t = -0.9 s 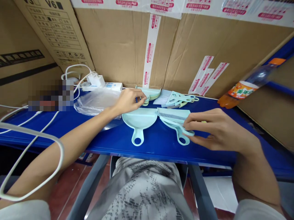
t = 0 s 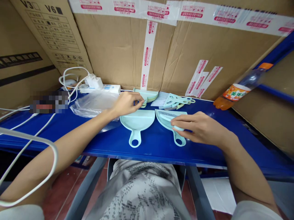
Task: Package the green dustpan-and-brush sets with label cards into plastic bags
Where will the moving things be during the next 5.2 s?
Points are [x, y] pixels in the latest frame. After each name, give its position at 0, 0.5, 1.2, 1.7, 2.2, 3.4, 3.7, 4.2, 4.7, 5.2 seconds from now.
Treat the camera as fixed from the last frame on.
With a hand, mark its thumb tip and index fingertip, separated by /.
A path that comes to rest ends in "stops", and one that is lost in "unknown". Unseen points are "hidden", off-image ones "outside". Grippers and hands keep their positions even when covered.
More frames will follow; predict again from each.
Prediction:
mint green dustpan: [169, 122] [169, 122] [186, 98] [159, 101] [154, 97] stops
mint green hand brush: [171, 120] [170, 118] [186, 92] [160, 98] [154, 97] stops
left hand: [143, 101]/[142, 105] [143, 102]/[142, 106] [144, 96]/[142, 101] [144, 85]/[151, 95] [148, 95]/[142, 91] [148, 91]/[141, 93] [147, 91]/[142, 92] [148, 91]/[145, 92] [149, 96]/[146, 92] [149, 96]/[147, 92]
right hand: [177, 128]/[171, 128] [172, 150]/[173, 136] [205, 94]/[203, 90] [187, 107]/[184, 100] [175, 104]/[171, 93] [172, 105]/[170, 105] [171, 104]/[170, 104] [172, 104]/[172, 102] [174, 103]/[173, 101] [174, 105]/[173, 102]

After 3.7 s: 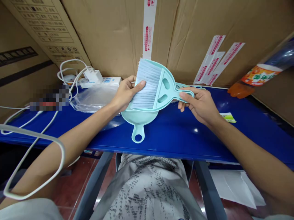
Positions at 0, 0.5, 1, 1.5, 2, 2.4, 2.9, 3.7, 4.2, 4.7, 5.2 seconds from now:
mint green dustpan: [155, 87] [155, 85] [156, 85] [156, 86] [153, 84] [165, 126] [184, 120] [181, 118] [180, 115] stops
mint green hand brush: [157, 87] [157, 85] [158, 85] [159, 85] [156, 84] [169, 125] [186, 119] [181, 116] [181, 113] stops
left hand: [147, 80]/[142, 82] [148, 79]/[145, 82] [150, 86]/[146, 81] [150, 85]/[148, 81] [148, 83]/[145, 79] [163, 113]/[164, 106] [154, 110]/[157, 109] [153, 119]/[160, 114] [154, 118]/[163, 111] stops
right hand: [177, 93]/[176, 94] [178, 94]/[177, 91] [180, 92]/[179, 91] [180, 95]/[179, 92] [189, 86]/[177, 89] [175, 103]/[172, 93] [198, 112]/[196, 102] [188, 113]/[188, 106] [190, 113]/[188, 104] [210, 116]/[204, 106] [217, 120]/[203, 111]

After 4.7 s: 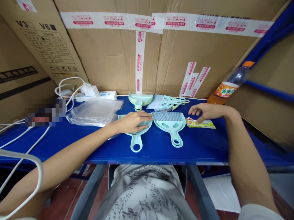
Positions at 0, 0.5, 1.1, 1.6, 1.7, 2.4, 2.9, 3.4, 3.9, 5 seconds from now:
mint green dustpan: [136, 127] [136, 127] [135, 124] [135, 124] [135, 124] [135, 124] [136, 125] [143, 107] [142, 101] [148, 98]
mint green hand brush: [164, 101] [164, 101] [164, 101] [144, 106] [133, 109] [129, 122] [132, 122] [131, 102] [143, 95] [149, 98]
left hand: [147, 127]/[155, 120] [147, 126]/[154, 121] [137, 105]/[142, 105] [126, 92]/[129, 92] [116, 85]/[115, 85] [122, 92]/[123, 90] [123, 92]/[124, 91] [126, 93]/[126, 92] [134, 92]/[136, 96] [142, 104]/[138, 91]
right hand: [193, 123]/[189, 114] [200, 126]/[188, 119] [178, 103]/[178, 103] unknown

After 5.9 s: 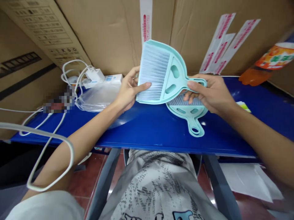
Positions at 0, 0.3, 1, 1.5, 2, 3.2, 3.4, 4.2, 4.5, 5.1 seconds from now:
mint green dustpan: [162, 75] [161, 75] [161, 80] [160, 80] [162, 80] [161, 79] [155, 84] [145, 114] stops
mint green hand brush: [164, 75] [163, 75] [163, 79] [162, 80] [164, 79] [164, 79] [158, 84] [145, 112] stops
left hand: [153, 86]/[147, 69] [155, 85]/[149, 72] [156, 88]/[151, 75] [155, 89]/[152, 76] [146, 82]/[146, 72] [146, 75]/[144, 73] [142, 69]/[147, 77] [148, 95]/[149, 94] [148, 96]/[149, 94] [146, 94]/[148, 95]
right hand: [185, 83]/[184, 84] [186, 84]/[184, 85] [184, 87]/[183, 86] [183, 88]/[186, 89] [184, 87]/[190, 90] [189, 82]/[188, 83] [185, 91]/[182, 77] [196, 83]/[193, 86] [204, 86]/[201, 81] [201, 85]/[208, 82]

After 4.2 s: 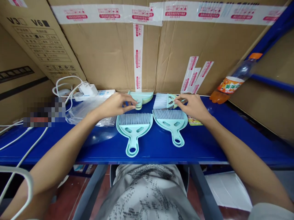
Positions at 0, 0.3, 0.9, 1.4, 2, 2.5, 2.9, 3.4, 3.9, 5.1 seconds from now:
right hand: [176, 101]/[174, 103] [183, 103]/[181, 99] [182, 102]/[187, 100] [180, 103]/[186, 101] [179, 101]/[182, 98] [178, 104]/[177, 95] [175, 109]/[166, 87] [168, 111]/[155, 91] [168, 110]/[157, 92] [170, 109]/[161, 90]

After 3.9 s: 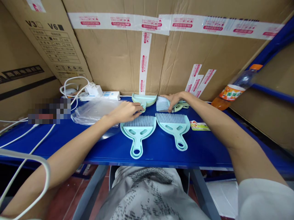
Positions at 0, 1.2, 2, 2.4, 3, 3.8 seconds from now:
left hand: [141, 112]/[142, 113] [141, 112]/[142, 112] [141, 109]/[141, 111] [150, 123]/[150, 120] [151, 136]/[159, 117] [152, 135]/[161, 123]
right hand: [170, 114]/[160, 96] [173, 113]/[164, 95] [194, 119]/[193, 114] [192, 127]/[191, 120] [181, 126]/[176, 117] [184, 124]/[175, 116]

